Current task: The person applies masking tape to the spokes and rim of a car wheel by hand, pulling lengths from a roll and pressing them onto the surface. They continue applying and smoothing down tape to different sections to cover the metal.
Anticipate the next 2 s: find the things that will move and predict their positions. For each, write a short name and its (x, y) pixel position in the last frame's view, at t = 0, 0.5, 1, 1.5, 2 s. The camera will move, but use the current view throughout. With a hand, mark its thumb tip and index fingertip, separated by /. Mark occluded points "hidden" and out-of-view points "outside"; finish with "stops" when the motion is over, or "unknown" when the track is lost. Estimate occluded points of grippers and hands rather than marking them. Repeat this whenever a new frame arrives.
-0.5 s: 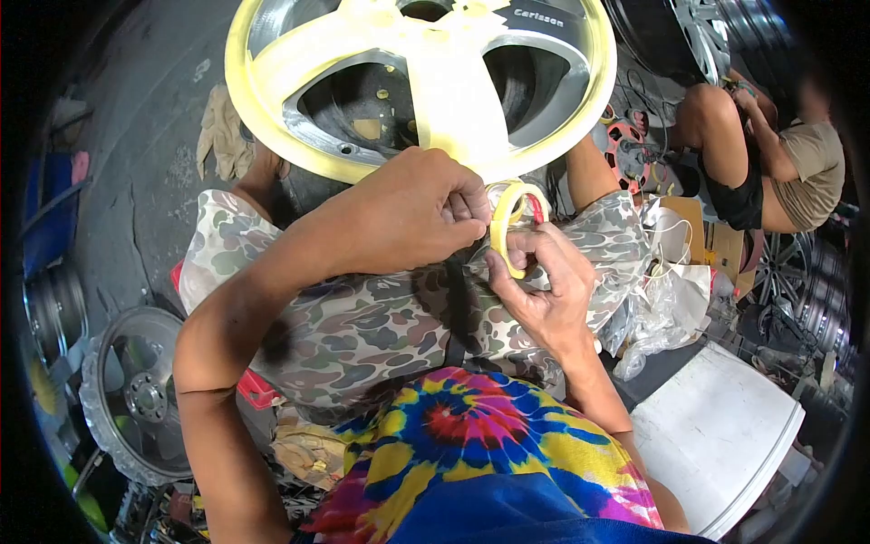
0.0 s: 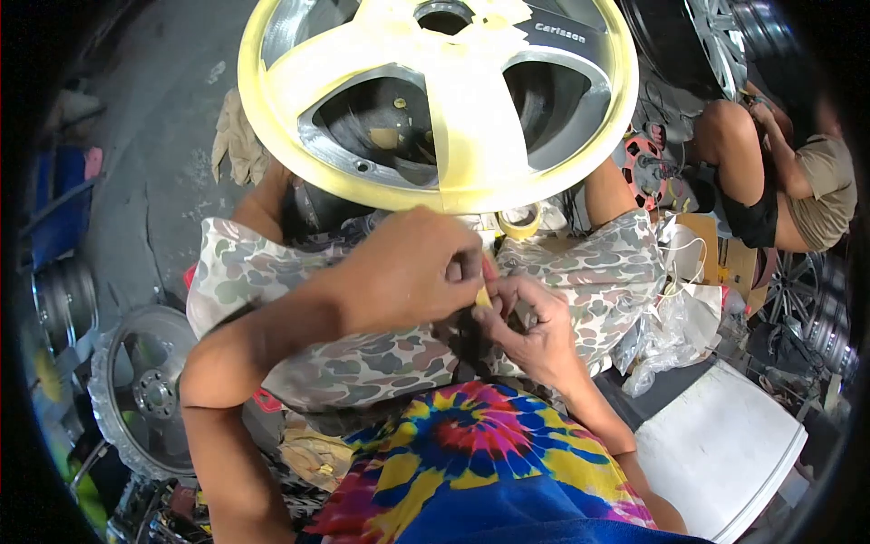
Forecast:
yellow masking tape roll with red core: (487, 283) (494, 299) (504, 239) (624, 215) (506, 86)
short strip of yellow masking tape: hidden (475, 248) (495, 219) (474, 171) (444, 110)
left hand: (474, 282)/(462, 269) (469, 222)/(449, 215) (492, 201)/(477, 163) (494, 199)/(479, 174) (427, 99)/(424, 113)
right hand: (479, 312)/(489, 295) (481, 298)/(484, 314) (489, 250)/(495, 262) (606, 228)/(611, 225) (504, 123)/(515, 99)

